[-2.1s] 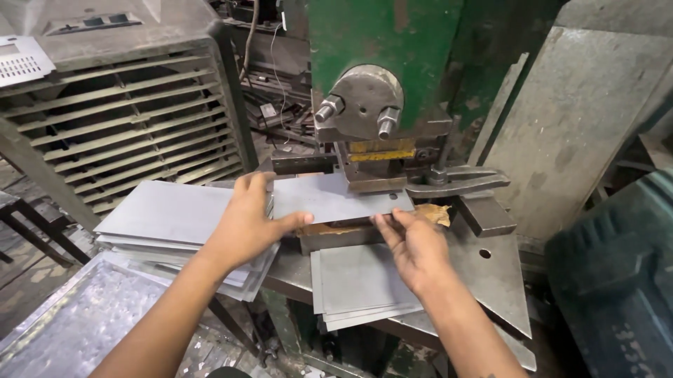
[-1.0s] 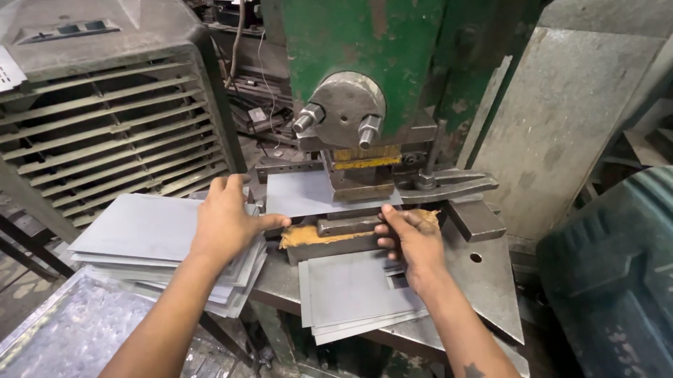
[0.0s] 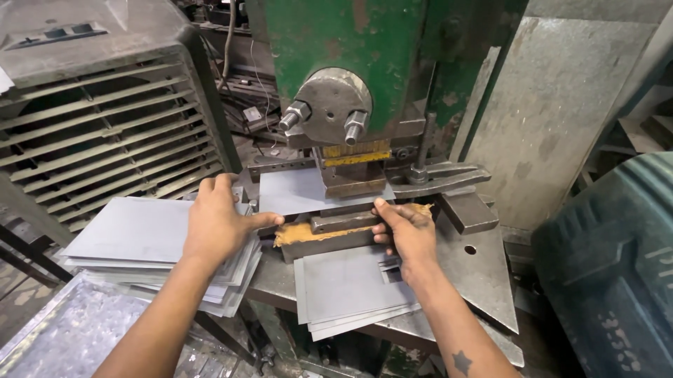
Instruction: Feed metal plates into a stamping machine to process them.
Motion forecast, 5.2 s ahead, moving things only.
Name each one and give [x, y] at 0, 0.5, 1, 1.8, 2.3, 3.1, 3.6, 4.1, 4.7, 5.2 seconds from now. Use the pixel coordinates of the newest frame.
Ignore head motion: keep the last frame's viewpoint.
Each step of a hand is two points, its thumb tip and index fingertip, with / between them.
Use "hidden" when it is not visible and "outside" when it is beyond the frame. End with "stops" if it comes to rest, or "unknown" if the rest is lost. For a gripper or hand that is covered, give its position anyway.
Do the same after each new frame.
grey rectangular metal plate: [325, 190] [324, 189] [325, 191] [370, 273] [368, 281] stops
grey rectangular metal plate: [153, 231] [153, 231] [153, 231] [153, 231] [179, 231] [319, 196] [318, 189] [319, 190] [324, 190] [325, 190]
left hand: [281, 222]/[229, 179] [280, 220]/[231, 181] [288, 215]/[253, 197] [241, 166]/[237, 181] [213, 179]/[187, 178] [276, 201]/[239, 178] [280, 220]/[234, 176] [279, 219]/[235, 180] [283, 218]/[237, 182] [283, 217]/[236, 186]
right hand: [379, 202]/[376, 215] [379, 203]/[377, 215] [380, 203]/[378, 214] [410, 289]/[406, 296] [361, 294]/[353, 307] [367, 213]/[363, 215] [359, 201]/[359, 213] [360, 202]/[357, 213] [366, 203]/[366, 213] [368, 203]/[366, 217]

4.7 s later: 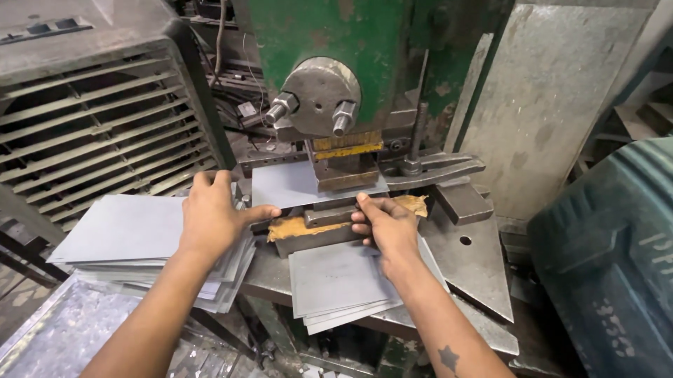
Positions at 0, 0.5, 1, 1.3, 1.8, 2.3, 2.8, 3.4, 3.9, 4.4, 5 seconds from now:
grey rectangular metal plate: [319, 184] [319, 183] [319, 183] [319, 184] [319, 183] [322, 187] [361, 259] [358, 266] stops
grey rectangular metal plate: [142, 229] [142, 229] [142, 229] [142, 229] [142, 229] [142, 229] [142, 229] [161, 227] [177, 232] [155, 221] [144, 225]
left hand: [278, 213]/[231, 178] [278, 212]/[230, 182] [278, 212]/[229, 183] [278, 212]/[229, 182] [279, 211]/[219, 172] [279, 200]/[246, 202] [246, 167]/[239, 177] [176, 172]/[172, 192] [194, 175]/[207, 187] [162, 218]/[134, 194] [191, 218]/[161, 191]
right hand: [361, 196]/[361, 207] [363, 197]/[362, 210] [362, 196]/[361, 209] [362, 196]/[364, 210] [365, 196]/[366, 209] [367, 195]/[366, 208] [393, 270]/[393, 273] [355, 276]/[350, 289] [254, 211]/[251, 219] [266, 303]/[257, 319] [301, 269]/[289, 271]

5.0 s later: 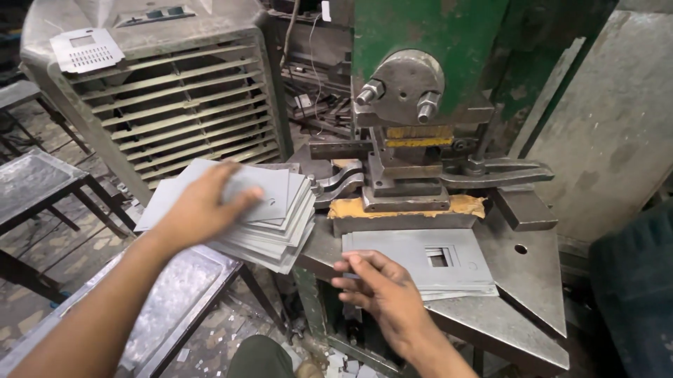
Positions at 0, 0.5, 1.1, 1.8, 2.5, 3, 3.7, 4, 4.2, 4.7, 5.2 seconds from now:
grey rectangular metal plate: [226, 193] [285, 220] [248, 183] [388, 210] [377, 173] [384, 176] [384, 176] [385, 175] [384, 176] [387, 187] [421, 267]
left hand: [265, 193]/[238, 166] [329, 204]/[303, 170] [258, 141]/[234, 120] [335, 192]/[306, 171] [334, 200]/[302, 161] [337, 202]/[291, 155] [337, 199]/[289, 154] [336, 200]/[287, 156] [336, 202]/[286, 157] [334, 183]/[308, 181] [316, 157]/[302, 165]
right hand: [358, 258]/[345, 258] [363, 241]/[341, 243] [340, 157]/[335, 174] [442, 225]/[436, 226] [413, 194]/[415, 203] [422, 196]/[421, 207] [421, 197]/[420, 211] [421, 196]/[420, 208] [426, 196]/[419, 207] [427, 191]/[419, 204] [457, 278]/[453, 282]

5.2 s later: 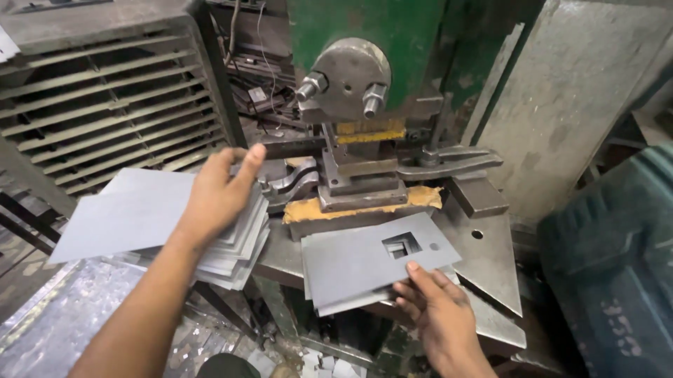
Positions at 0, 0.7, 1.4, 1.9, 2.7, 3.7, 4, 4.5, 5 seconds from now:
grey rectangular metal plate: [140, 222] [235, 228] [285, 208] [336, 179] [335, 186] [335, 170] stops
left hand: [261, 156]/[248, 165] [268, 154]/[266, 155] [194, 132]/[191, 122] [282, 194]/[246, 158] [300, 231]/[261, 162] [293, 204]/[245, 160] [295, 204]/[245, 159] [295, 203]/[243, 159] [295, 204]/[239, 158]
right hand: [416, 265]/[412, 270] [310, 249]/[304, 252] [362, 214]/[355, 212] [399, 192]/[400, 193] [401, 190]/[402, 194] [389, 185]/[392, 200] [398, 187]/[393, 200] stops

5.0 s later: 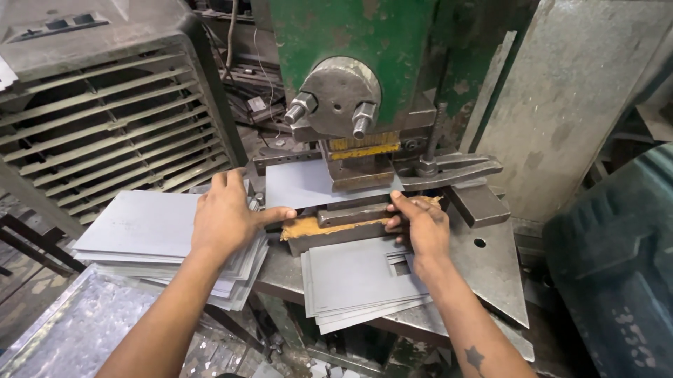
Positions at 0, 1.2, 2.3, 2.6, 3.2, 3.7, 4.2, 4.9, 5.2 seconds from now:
grey rectangular metal plate: [332, 183] [334, 187] [376, 276] stops
grey rectangular metal plate: [162, 224] [162, 224] [162, 224] [155, 229] [262, 238] [144, 230] [131, 232] [200, 249] [310, 244]
left hand: [294, 215]/[237, 171] [283, 191]/[256, 196] [129, 149]/[121, 177] [196, 196]/[151, 182] [266, 206]/[220, 179] [166, 220]/[145, 194] [237, 225]/[206, 198] [290, 216]/[255, 191] [279, 186]/[262, 173]
right hand: [396, 194]/[393, 209] [362, 196]/[356, 202] [402, 289]/[399, 309] [380, 301]/[376, 318] [336, 252]/[326, 249] outside [295, 292]/[281, 287] [307, 288]/[298, 276] [373, 253]/[367, 253]

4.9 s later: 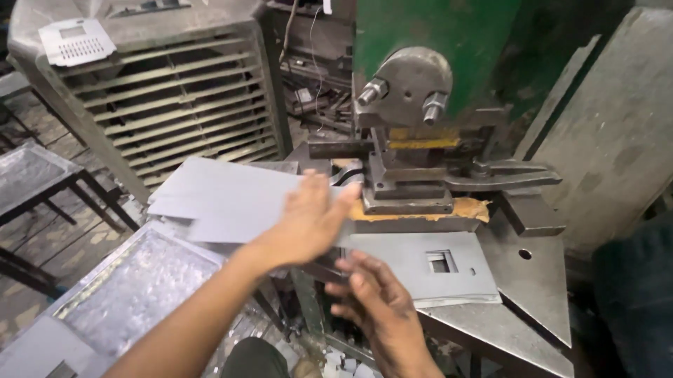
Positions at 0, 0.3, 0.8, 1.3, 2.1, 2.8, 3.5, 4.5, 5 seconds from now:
grey rectangular metal plate: [271, 217] [372, 227] [382, 176] [388, 175] [389, 175] [388, 172] [398, 203] [426, 267] [426, 267]
grey rectangular metal plate: [221, 189] [221, 189] [221, 189] [221, 189] [221, 189] [221, 189] [221, 189] [332, 223] [383, 183]
left hand: [346, 202]/[313, 175] [345, 170]/[325, 158] [340, 204]/[311, 164] [344, 199]/[307, 160] [346, 199]/[301, 159] [344, 198]/[300, 159] [330, 160]/[320, 187] [321, 152]/[321, 160] [323, 168]/[301, 157]
right hand: [355, 273]/[345, 261] [423, 251]/[415, 250] [421, 195]/[414, 199] [427, 195]/[423, 205] [428, 195]/[422, 208] [429, 194]/[422, 209] [431, 208]/[432, 210] [373, 261]/[364, 258] [429, 199]/[427, 202]

